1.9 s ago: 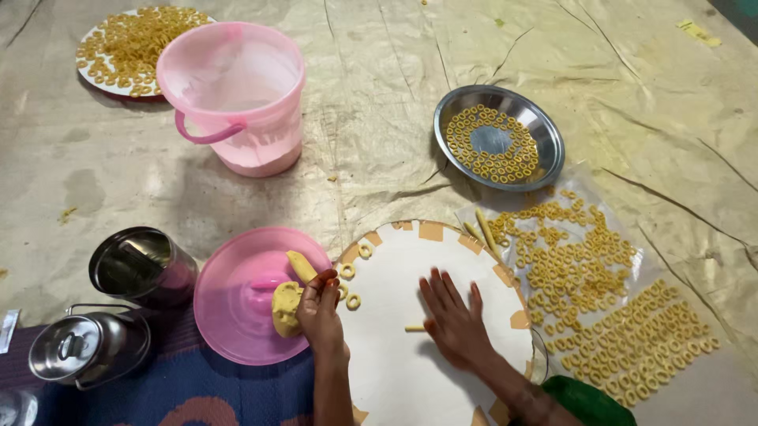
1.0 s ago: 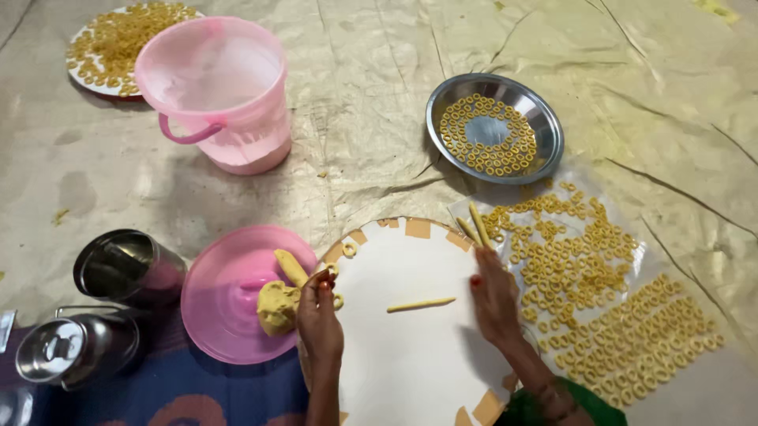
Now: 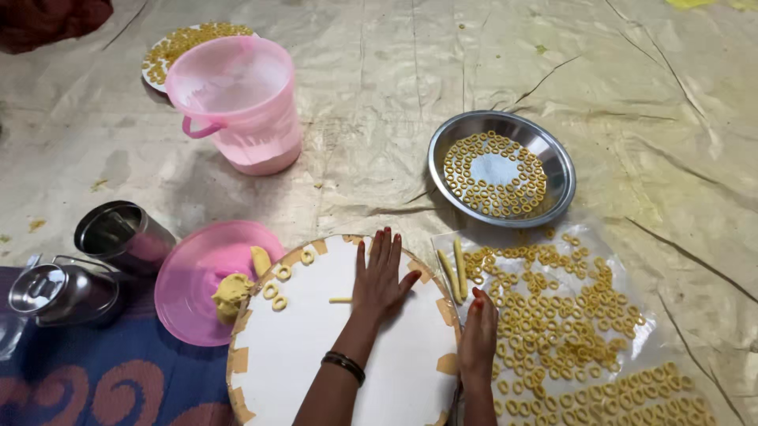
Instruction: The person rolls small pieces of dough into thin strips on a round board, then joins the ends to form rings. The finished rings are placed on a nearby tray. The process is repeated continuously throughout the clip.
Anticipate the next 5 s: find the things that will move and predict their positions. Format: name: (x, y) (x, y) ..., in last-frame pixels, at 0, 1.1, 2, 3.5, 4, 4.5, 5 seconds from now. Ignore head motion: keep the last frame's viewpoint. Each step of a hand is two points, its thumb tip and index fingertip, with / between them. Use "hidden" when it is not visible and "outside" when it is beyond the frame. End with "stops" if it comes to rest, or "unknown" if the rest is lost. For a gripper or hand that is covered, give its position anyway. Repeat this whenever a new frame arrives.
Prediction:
thin yellow dough strip: (348, 301) (353, 293) (352, 308) (376, 324) (380, 320) (381, 309) (362, 322)
left hand: (419, 271)/(396, 233) (428, 263)/(401, 223) (422, 289)/(395, 250) (391, 325)/(368, 278) (382, 300)/(356, 257) (382, 296)/(362, 252) (411, 338)/(393, 310)
right hand: (480, 300)/(477, 289) (502, 301)/(486, 292) (481, 298)/(466, 291) (472, 292)/(458, 285) stops

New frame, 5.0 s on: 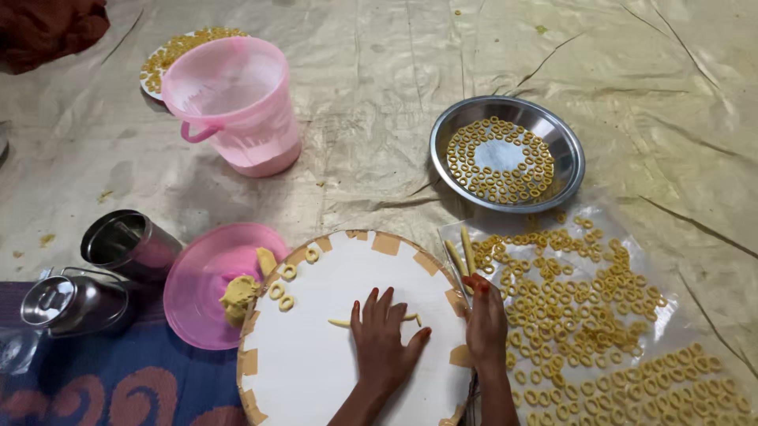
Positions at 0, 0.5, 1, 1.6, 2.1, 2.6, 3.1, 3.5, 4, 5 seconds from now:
thin yellow dough strip: (374, 322) (375, 319) (367, 316) (374, 327) (342, 321) (397, 298) (388, 336) (377, 291) (390, 347) (391, 341)
left hand: (425, 333)/(404, 306) (409, 327)/(410, 313) (445, 295)/(416, 251) (456, 334)/(428, 281) (403, 260)/(393, 236) (399, 278)/(378, 245) (410, 363)/(379, 314) (379, 262)/(351, 228) (410, 395)/(382, 335) (413, 380)/(385, 325)

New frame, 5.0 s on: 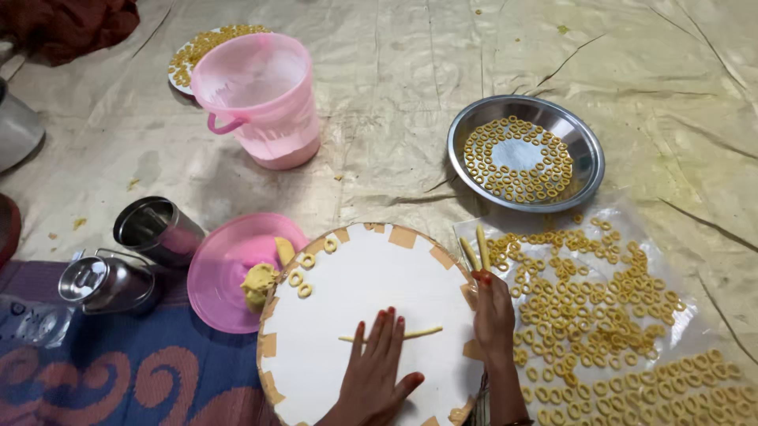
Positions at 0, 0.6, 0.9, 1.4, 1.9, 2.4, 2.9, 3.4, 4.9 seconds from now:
thin yellow dough strip: (400, 336) (394, 281) (393, 326) (390, 298) (391, 308) stops
left hand: (421, 374)/(395, 319) (395, 255)/(368, 220) (411, 347)/(385, 295) (421, 273)/(390, 237) (417, 317)/(381, 264) (379, 379)/(343, 353) (380, 378)/(355, 348) (382, 378)/(352, 341) (386, 303)/(364, 292)
right hand: (488, 278)/(476, 273) (488, 277)/(476, 272) (489, 276)/(476, 272) (490, 276)/(478, 269) (491, 275)/(479, 271) (474, 289)/(481, 274) (484, 297)/(481, 279) (485, 293)/(483, 281) (467, 332)/(474, 306)

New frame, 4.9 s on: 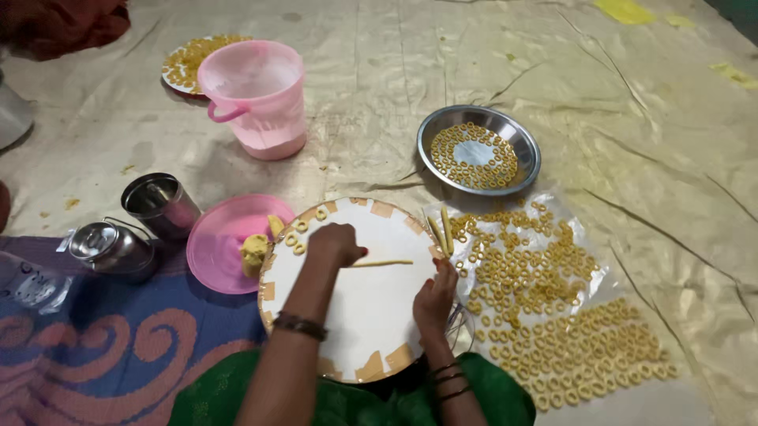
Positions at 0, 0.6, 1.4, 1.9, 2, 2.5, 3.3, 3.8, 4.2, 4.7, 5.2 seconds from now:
thin yellow dough strip: (372, 264) (372, 264) (372, 264) (365, 271) (368, 272) (373, 272) (388, 267) (384, 264) (381, 273) (366, 262) (362, 283)
left hand: (366, 255)/(347, 249) (308, 210)/(319, 209) (324, 249)/(315, 223) (263, 220)/(270, 211) stops
right hand: (430, 281)/(436, 260) (418, 280)/(411, 262) (411, 264)/(409, 254) (339, 270)/(352, 239) (329, 261)/(340, 231) (334, 253)/(344, 226) (328, 246)/(336, 219) (323, 242)/(332, 216) (322, 264)/(330, 235) (362, 223)/(371, 199) (353, 272)/(363, 243)

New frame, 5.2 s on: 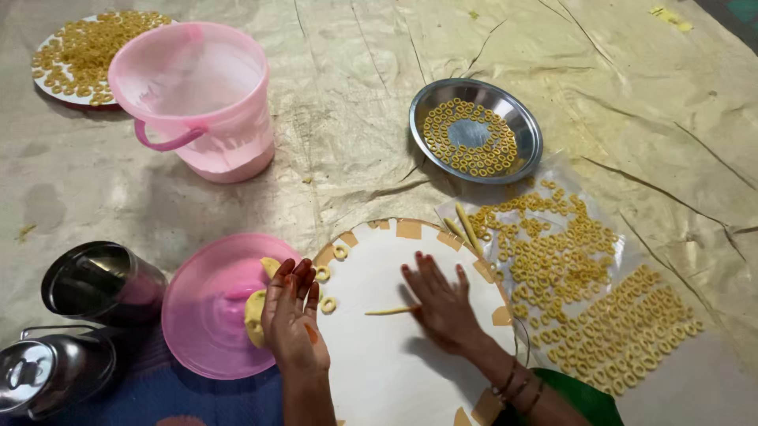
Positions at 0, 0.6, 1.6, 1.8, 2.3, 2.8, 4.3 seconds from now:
thin yellow dough strip: (411, 310) (418, 304) (424, 312) (421, 302) (422, 307) (414, 285) (418, 285)
right hand: (408, 305)/(406, 266) (394, 292)/(394, 254) (388, 328)/(383, 287) (378, 298)/(375, 261) (402, 299)/(399, 260) (389, 240)/(390, 208) (408, 241)/(407, 212)

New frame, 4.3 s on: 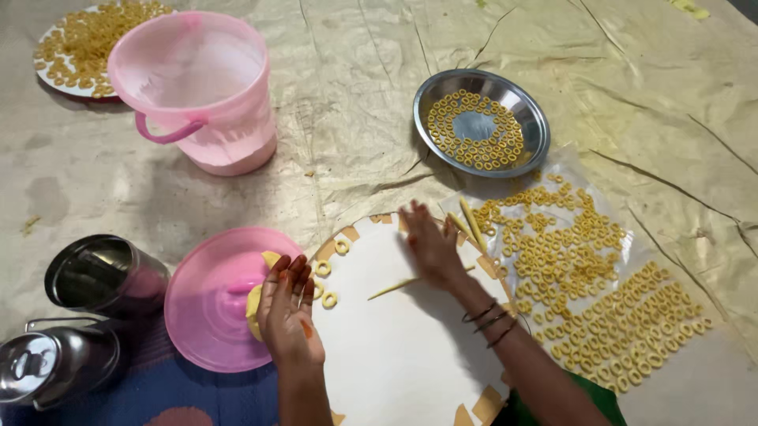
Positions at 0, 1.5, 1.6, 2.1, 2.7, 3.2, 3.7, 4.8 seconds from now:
thin yellow dough strip: (418, 279) (428, 286) (432, 285) (412, 286) (410, 290) (415, 294) (420, 287) (414, 291)
small yellow dough ring: hidden hidden hidden hidden hidden hidden (402, 283) (380, 279)
left hand: (283, 277)/(285, 258) (408, 299)/(410, 302) (407, 300)/(410, 297) (395, 288)/(401, 282) (404, 289)/(405, 279) (406, 299)/(407, 288) (400, 289)/(401, 284) (384, 285)/(386, 284)
right hand: (409, 235)/(409, 206) (427, 286)/(419, 279) (428, 283)/(415, 276) (417, 296)/(412, 285) (418, 297)/(406, 302) (416, 303)/(410, 305) (426, 287)/(418, 293) (420, 290)/(411, 296)

